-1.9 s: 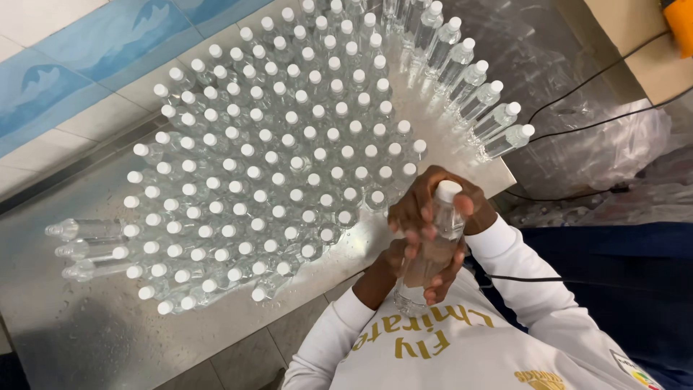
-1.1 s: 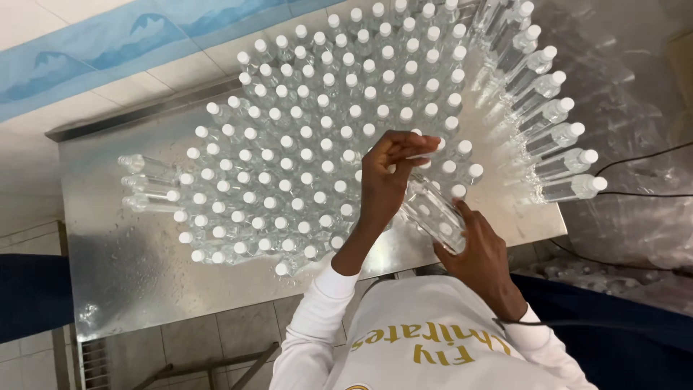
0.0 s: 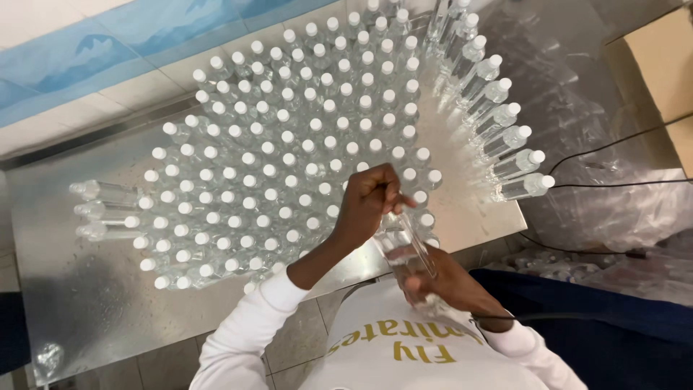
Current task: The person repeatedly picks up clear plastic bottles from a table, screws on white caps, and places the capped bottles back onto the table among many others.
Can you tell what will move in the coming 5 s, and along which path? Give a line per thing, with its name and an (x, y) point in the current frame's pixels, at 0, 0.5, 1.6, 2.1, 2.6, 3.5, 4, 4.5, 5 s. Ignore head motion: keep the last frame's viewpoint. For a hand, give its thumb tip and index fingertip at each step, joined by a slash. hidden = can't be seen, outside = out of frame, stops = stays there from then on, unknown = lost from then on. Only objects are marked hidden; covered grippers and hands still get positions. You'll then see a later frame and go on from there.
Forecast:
clear plastic bottle with white cap: (406, 251) (520, 231) (527, 201) stops
clear plastic bottle with white cap: hidden hidden hidden hidden outside (335, 198) (344, 201) (362, 229) (365, 252)
left hand: (392, 196)/(393, 202) (432, 178)/(438, 165) (325, 206)/(326, 200) (347, 218)/(349, 214) (375, 167)/(349, 134) (346, 200)/(346, 194) (361, 224)/(354, 200) (367, 265)/(354, 223) (366, 289)/(362, 242)
right hand: (402, 285)/(397, 250) (497, 228)/(524, 221) (442, 63)/(440, 60) unknown

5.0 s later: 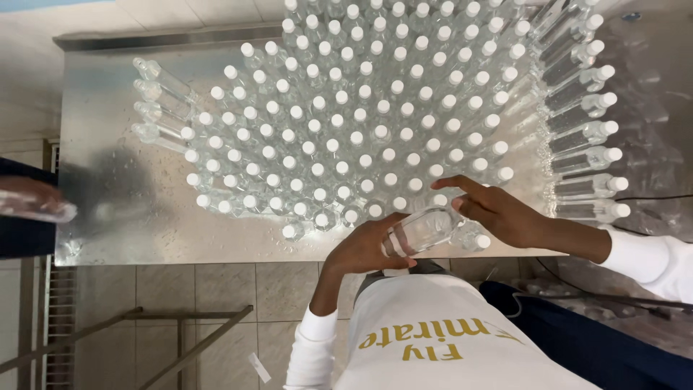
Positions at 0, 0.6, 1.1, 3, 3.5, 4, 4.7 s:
clear plastic bottle with white cap: (419, 231) (417, 267) (458, 191) hidden outside hidden hidden
clear plastic bottle with white cap: (510, 3) (510, 3) (510, 3) (510, 3) (510, 3) (510, 3) (541, 6)
left hand: (412, 266)/(417, 220) (395, 287)/(423, 284) (446, 227)/(434, 188) (436, 161)/(417, 133) (430, 184)/(419, 164) (430, 182)/(422, 166) (458, 167)/(439, 126)
right hand: (458, 200)/(435, 187) (467, 276)/(445, 255) (479, 138)/(467, 159) unknown

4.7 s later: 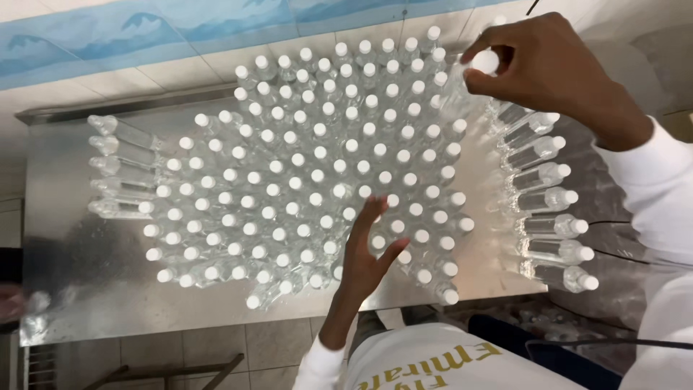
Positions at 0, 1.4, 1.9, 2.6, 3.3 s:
clear plastic bottle with white cap: (462, 89) (369, 245) (378, 285) (365, 280) (385, 301)
left hand: (407, 242)/(384, 202) (385, 269)/(382, 245) (385, 322)/(387, 268) (368, 301)/(378, 281) (374, 338)/(388, 300)
right hand: (470, 75)/(466, 65) (408, 212)/(396, 199) (421, 268)/(392, 233) (395, 244)/(384, 221) (423, 291)/(426, 270)

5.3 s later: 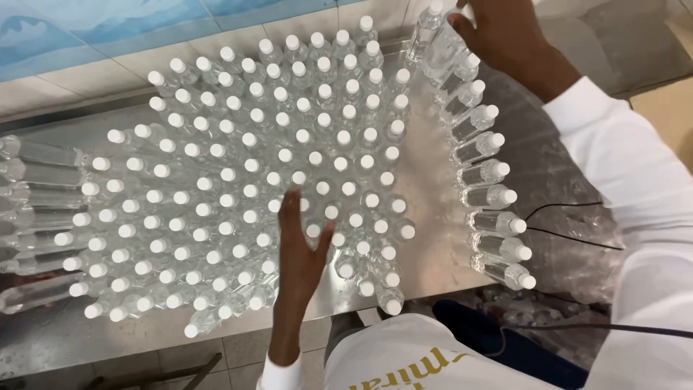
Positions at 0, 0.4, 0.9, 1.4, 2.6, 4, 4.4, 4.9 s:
clear plastic bottle with white cap: (444, 52) hidden hidden hidden hidden (424, 66) stops
clear plastic bottle with white cap: (398, 88) (398, 88) (398, 88) (406, 81) (303, 268) (316, 328) (332, 347) (393, 287)
left hand: (331, 222)/(295, 188) (311, 262)/(283, 237) (328, 262)/(309, 236) (331, 276)/(317, 246) (312, 270)/(317, 258) (313, 363)/(328, 321) (321, 368)/(344, 347) (388, 327)/(379, 284)
right hand: (444, 19)/(456, 10) (425, 40)/(435, 31) (402, 51)/(413, 46) (401, 67)/(408, 51) (342, 224)/(342, 213) (364, 304)/(376, 295) (376, 350)/(380, 313) (420, 239)/(447, 265)

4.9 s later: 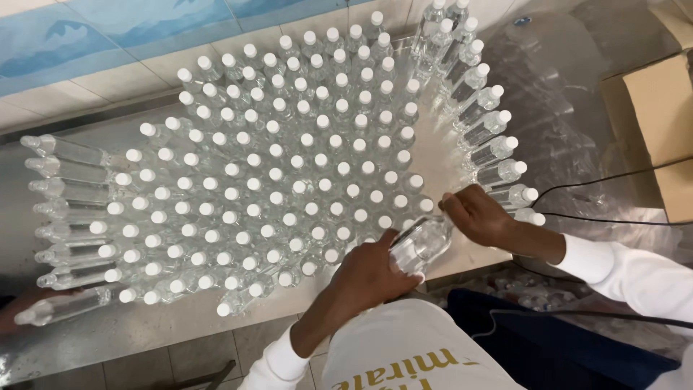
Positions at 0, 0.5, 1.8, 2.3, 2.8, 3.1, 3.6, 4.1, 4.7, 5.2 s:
clear plastic bottle with white cap: (420, 244) (464, 163) (434, 61) (436, 64) stops
clear plastic bottle with white cap: (408, 95) (408, 95) (408, 95) (425, 92) (366, 216) (345, 234) (341, 236) (349, 282) (349, 299) (369, 288)
left hand: (418, 280)/(405, 246) (439, 184)/(436, 146) (385, 277)/(373, 241) (370, 283)/(367, 253) (383, 244)/(368, 207) (351, 232)/(349, 222) (348, 243)/(347, 220) (341, 312)/(353, 254) (342, 320)/(366, 294) (367, 316)/(379, 280)
right hand: (443, 197)/(470, 221) (484, 131)/(477, 148) (420, 55)/(429, 49) (420, 79)/(425, 67) (361, 158)/(361, 168) (380, 168)/(380, 178) (376, 200)/(370, 182) (390, 275)/(395, 247) (390, 279)/(383, 249) (408, 274)/(417, 261)

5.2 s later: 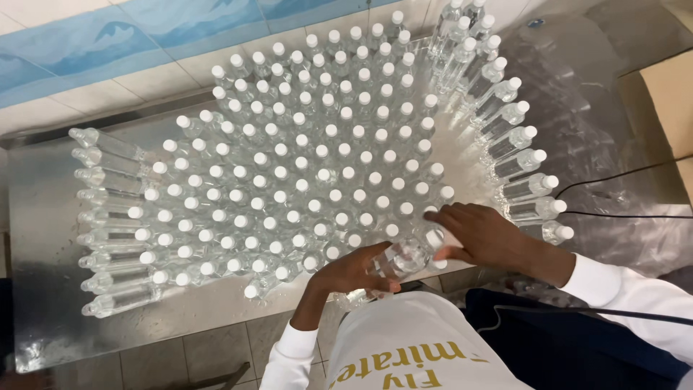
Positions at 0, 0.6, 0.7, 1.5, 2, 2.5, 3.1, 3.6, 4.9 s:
clear plastic bottle with white cap: (395, 264) (403, 272) (404, 288) (405, 290) (429, 229) (487, 93) (459, 90) (463, 81) (463, 81)
clear plastic bottle with white cap: (426, 110) (426, 110) (426, 110) (426, 110) (426, 110) (426, 110) (426, 110) (426, 106) (358, 218)
left hand: (396, 288)/(405, 257) (405, 296)/(419, 265) (404, 305)/(423, 286) (402, 307)/(422, 303) (438, 233)/(452, 200) (451, 163)/(421, 116) (372, 232)/(347, 213) (392, 240)/(376, 217) (361, 208)/(369, 206)
right hand: (435, 249)/(442, 238) (441, 271)/(446, 238) (449, 289)/(459, 250) (453, 255)/(464, 258) (470, 196)/(484, 218) (496, 74)/(501, 70) (461, 77)/(465, 68) (424, 110)/(425, 100) (423, 195)/(412, 198)

